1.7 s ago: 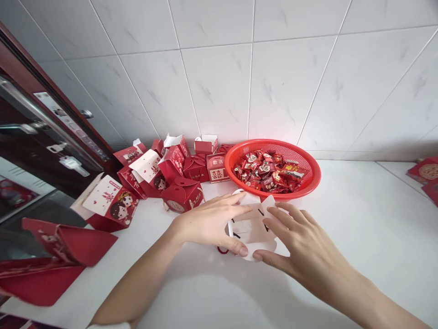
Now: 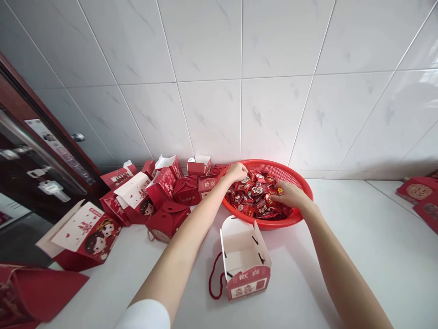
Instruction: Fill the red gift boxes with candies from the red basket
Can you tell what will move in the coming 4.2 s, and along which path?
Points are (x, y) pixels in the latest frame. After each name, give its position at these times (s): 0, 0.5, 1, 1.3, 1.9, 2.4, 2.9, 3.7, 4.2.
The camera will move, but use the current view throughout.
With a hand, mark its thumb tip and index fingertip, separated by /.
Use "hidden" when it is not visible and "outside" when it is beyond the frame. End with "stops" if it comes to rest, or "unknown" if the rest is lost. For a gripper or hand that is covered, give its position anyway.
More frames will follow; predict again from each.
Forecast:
bunch of red and white wrapped candies: hidden (246, 175) (254, 174) (243, 174) (236, 181) (237, 178) (239, 180) stops
left hand: (250, 173)/(249, 172) (252, 175)/(248, 175) (264, 180)/(259, 178) (255, 177)/(251, 178) (240, 174)/(233, 179) (240, 173)/(239, 170) (250, 177)/(244, 184) (243, 173)/(241, 177) (243, 174)/(241, 178)
right hand: (270, 196)/(273, 192) (270, 191)/(271, 191) (260, 178)/(261, 183) (256, 181)/(255, 185) (255, 198)/(240, 196) (250, 177)/(255, 180) (251, 184)/(250, 178) (261, 185)/(265, 186) (262, 183)/(263, 180)

